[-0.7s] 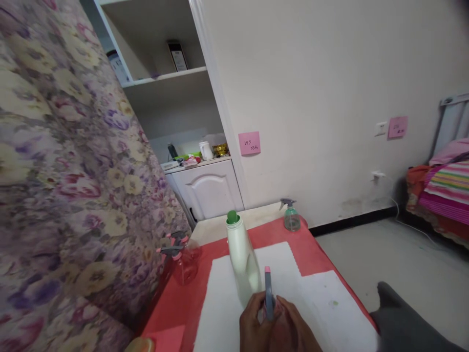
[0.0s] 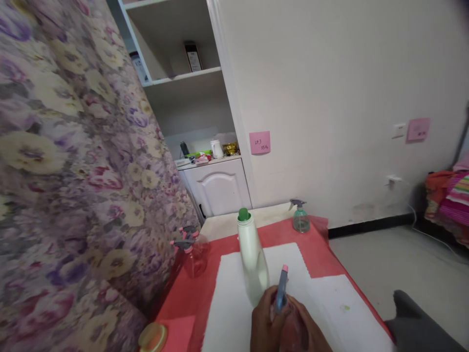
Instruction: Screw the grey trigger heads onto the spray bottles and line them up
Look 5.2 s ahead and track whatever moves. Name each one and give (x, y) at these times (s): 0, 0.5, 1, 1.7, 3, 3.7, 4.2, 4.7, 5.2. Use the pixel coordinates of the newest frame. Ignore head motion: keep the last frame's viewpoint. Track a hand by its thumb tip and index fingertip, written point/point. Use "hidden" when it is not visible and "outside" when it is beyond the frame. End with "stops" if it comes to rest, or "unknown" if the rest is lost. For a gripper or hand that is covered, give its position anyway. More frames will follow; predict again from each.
left hand: (288, 304)/(285, 290) (286, 310)/(285, 295) (287, 300)/(280, 297) (287, 301)/(284, 298) (282, 312)/(279, 289) (284, 311)/(278, 288) (283, 312)/(278, 289) (282, 309)/(274, 284) (281, 311)/(275, 286)
right hand: (287, 338)/(285, 299) (287, 337)/(284, 301) (292, 346)/(287, 296) (284, 332)/(282, 297) (286, 305)/(280, 298) (283, 301)/(284, 304) (284, 303)/(285, 303) stops

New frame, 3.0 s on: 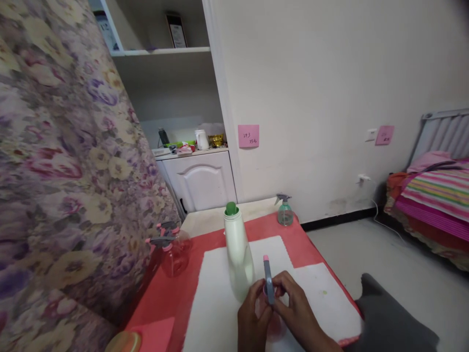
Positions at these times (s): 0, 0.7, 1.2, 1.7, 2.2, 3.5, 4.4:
left hand: (269, 305)/(266, 283) (271, 304)/(265, 282) (269, 305)/(264, 283) (268, 303)/(261, 279) (268, 304)/(262, 280) (268, 307)/(266, 280) (271, 294)/(273, 293)
right hand: (273, 299)/(267, 292) (271, 294)/(272, 298) (272, 297)/(272, 297) (275, 299)/(272, 294) (274, 298)/(272, 296) (273, 304)/(267, 295) (271, 320)/(265, 291)

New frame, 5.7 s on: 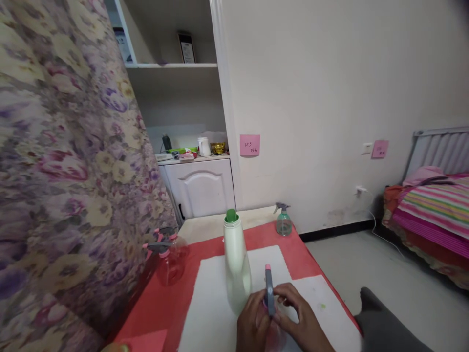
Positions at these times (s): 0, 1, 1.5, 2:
right hand: (275, 317)/(269, 296) (272, 309)/(273, 304) (272, 311)/(267, 304) (271, 310)/(276, 305)

